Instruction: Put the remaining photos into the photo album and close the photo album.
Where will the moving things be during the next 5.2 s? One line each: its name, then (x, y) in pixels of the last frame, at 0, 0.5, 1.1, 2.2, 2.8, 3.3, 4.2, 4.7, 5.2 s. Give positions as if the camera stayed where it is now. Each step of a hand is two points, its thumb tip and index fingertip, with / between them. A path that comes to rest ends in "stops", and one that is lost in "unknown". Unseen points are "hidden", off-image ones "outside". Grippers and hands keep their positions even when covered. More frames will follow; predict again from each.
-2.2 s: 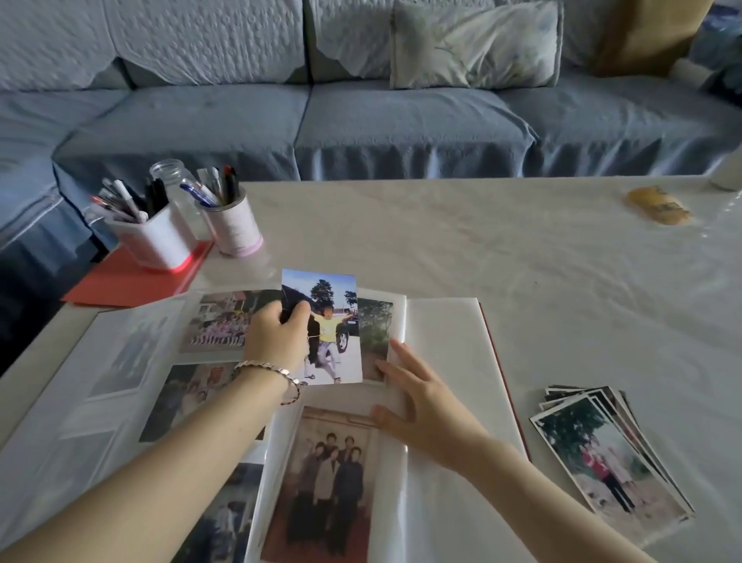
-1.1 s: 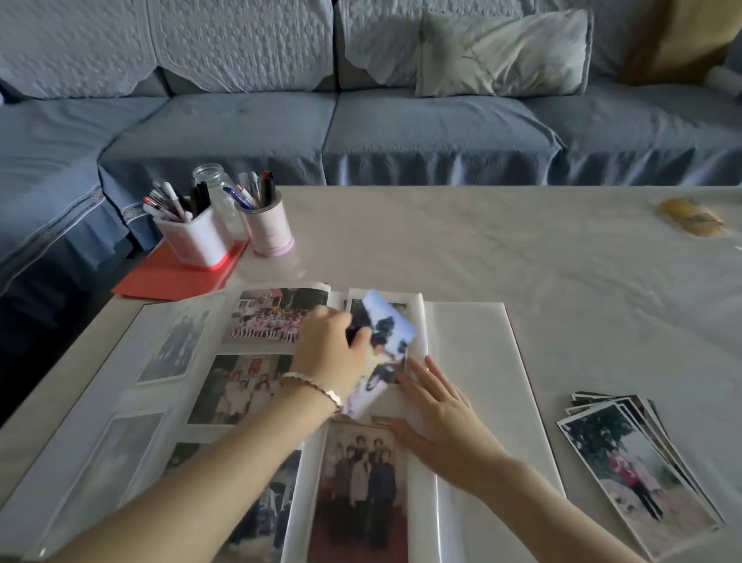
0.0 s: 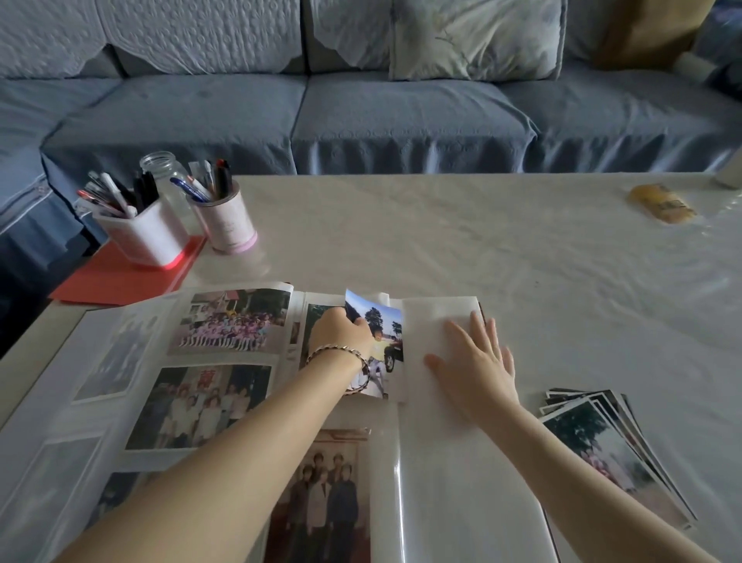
photo of two children by a car: (373, 346) (368, 348) (384, 356) (425, 348) (445, 348) (449, 350) (455, 350) stops
photo of person in red under trees: (612, 460) (612, 460) (612, 460) (612, 460) (612, 460) (612, 460) (612, 460) (590, 462) (622, 438)
left hand: (351, 314)/(347, 326) (348, 321)/(349, 337) (362, 322)/(358, 341) (398, 334)/(390, 327) (404, 332)/(408, 329) (406, 356)/(411, 353) (427, 361)/(423, 343) (424, 416)/(423, 387) (432, 419)/(435, 405)
right hand: (429, 348)/(442, 312) (424, 359)/(419, 351) (428, 357)/(430, 345) (482, 355)/(484, 327) (482, 361)/(482, 334) (481, 362)/(482, 333) (481, 371)/(477, 350) (568, 525)/(586, 502) (641, 463)/(635, 466)

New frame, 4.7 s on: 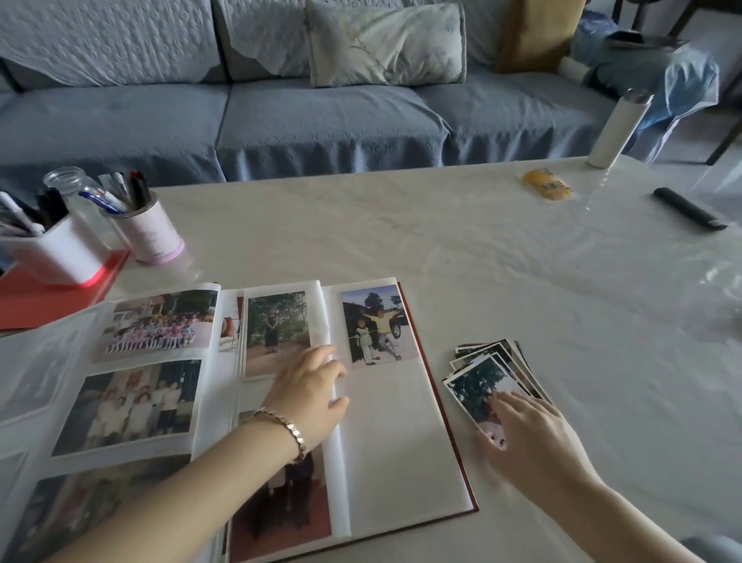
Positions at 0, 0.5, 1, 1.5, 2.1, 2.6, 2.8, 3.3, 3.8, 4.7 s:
photo of person in red under trees: (489, 397) (503, 369) (371, 409) (316, 416) (303, 452) (298, 461) (309, 459) (339, 446) (366, 453) (403, 450)
left hand: (350, 383)/(350, 360) (353, 382)/(356, 370) (359, 380)/(340, 419) (303, 384)/(285, 418) (304, 417)/(268, 419) (299, 422)/(266, 421) (307, 421)/(278, 420) (328, 395)/(307, 423) (340, 427)/(323, 440) (372, 427)/(366, 443)
right hand: (479, 454)/(491, 431) (522, 388)/(515, 390) (383, 443)/(377, 409) (355, 486)/(395, 384) (373, 451)/(385, 389) (374, 472)/(370, 429) (374, 470)/(369, 430) (403, 464)/(408, 414) (425, 458)/(422, 404) (429, 455)/(427, 404)

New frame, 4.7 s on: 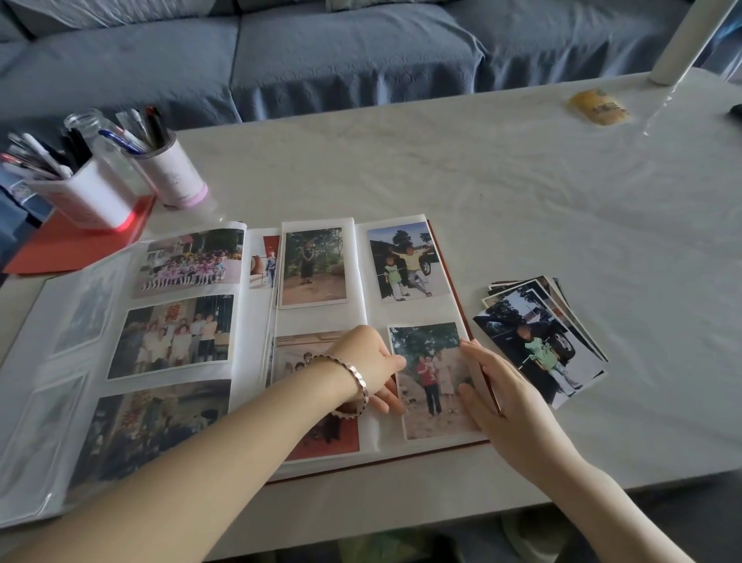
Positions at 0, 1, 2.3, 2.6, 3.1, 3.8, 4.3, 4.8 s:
photo of child in green: (539, 345) (539, 345) (538, 332) (542, 320) (425, 234) (388, 242) (371, 262) (358, 262)
left hand: (402, 357)/(396, 373) (398, 387)/(399, 384) (383, 301)/(352, 262) (361, 278)/(325, 244) (335, 277)/(316, 238) (334, 276)/(314, 232) (335, 273)/(314, 234) (334, 271)/(319, 237)
right hand: (459, 384)/(458, 336) (498, 354)/(487, 358) (540, 335)/(559, 304) (554, 299)/(562, 293) (452, 213)/(450, 205) (412, 237)/(415, 231) (392, 265)/(387, 265) (379, 265)/(373, 272)

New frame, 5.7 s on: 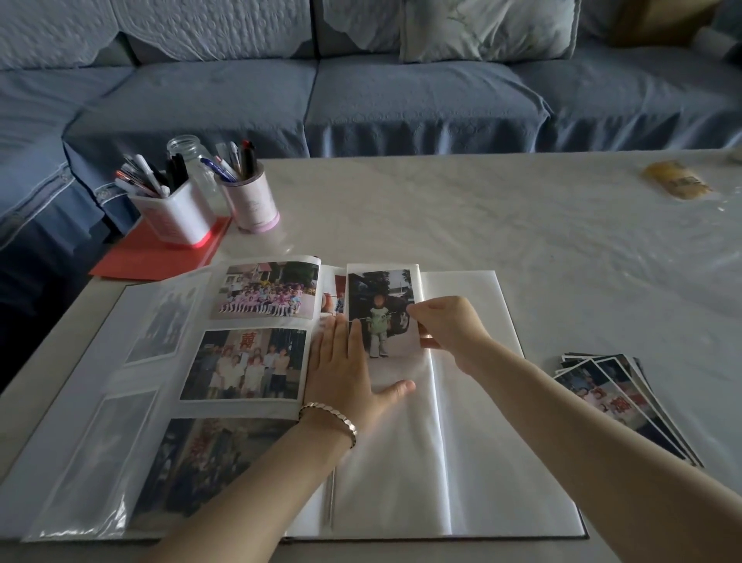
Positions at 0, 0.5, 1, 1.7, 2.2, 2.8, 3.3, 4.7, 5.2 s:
group photo of people in light shirts: (614, 406) (614, 406) (614, 406) (614, 406) (649, 432) (567, 395) (543, 362) (395, 384) (382, 383)
left hand: (413, 373)/(354, 303) (415, 375)/(348, 301) (405, 366)/(347, 302) (472, 370)/(462, 343) (522, 418)/(512, 377) (470, 365)/(477, 375) (416, 373)/(399, 330) (419, 410)/(385, 357) (368, 423)/(327, 348)
right hand: (411, 312)/(411, 327) (411, 315)/(417, 320) (415, 316)/(416, 323) (568, 373)/(569, 360) (599, 423)/(622, 385) (564, 370)/(556, 370) (558, 368)/(567, 368) (436, 373)/(443, 380) (447, 369)/(439, 366)

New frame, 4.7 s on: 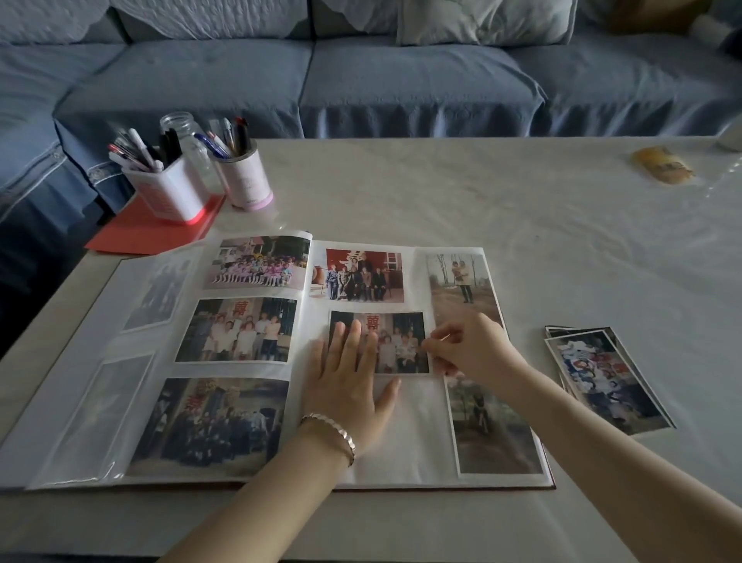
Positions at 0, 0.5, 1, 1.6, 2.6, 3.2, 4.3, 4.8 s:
group photo of people in light shirts: (378, 342) (368, 342) (354, 341) stops
white-bordered family group photo: (609, 382) (609, 382) (609, 382) (609, 382) (609, 382) (609, 382) (440, 370) (492, 386)
left hand: (402, 371)/(373, 325) (354, 382)/(317, 315) (353, 382)/(317, 317) (353, 382)/(319, 321) (354, 380)/(324, 326) (367, 390)/(368, 345) (410, 369)/(410, 364) (423, 403)/(402, 354)
right hand: (420, 339)/(426, 346) (431, 336)/(424, 334) (408, 331)/(407, 340) (400, 334)/(404, 331) (410, 328)/(409, 317) (495, 345)/(503, 323) (447, 419)/(434, 393) (525, 389)/(522, 393)

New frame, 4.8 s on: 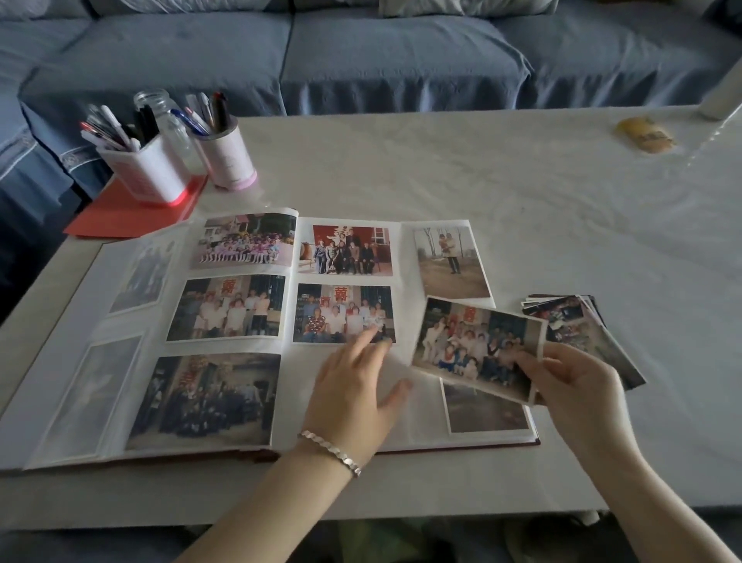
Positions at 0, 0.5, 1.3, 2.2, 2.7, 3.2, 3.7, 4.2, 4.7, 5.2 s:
white-bordered family group photo: (479, 349) (484, 367) (450, 403) (359, 402) (335, 404) (331, 403) (322, 400) (322, 400) hidden hidden
photo album: (286, 329) (286, 329) (286, 329) (286, 329) (286, 329) (286, 329) (286, 329) (282, 330) (274, 331) (264, 325)
left hand: (413, 369)/(391, 325) (414, 382)/(379, 356) (419, 398)/(394, 335) (343, 432)/(309, 364) (285, 416)/(306, 361) (263, 442)/(305, 367) (329, 442)/(322, 339) (416, 389)/(432, 369) (177, 268)/(152, 300) (82, 374)/outside
right hand: (510, 352)/(507, 355) (516, 382)/(512, 387) (481, 395)/(476, 395) (421, 385)/(417, 377) (403, 380)/(405, 384) (407, 377)/(403, 372) (410, 377)/(410, 372) (520, 304)/(517, 298) (296, 334)/(313, 259) (188, 386)/(230, 306)

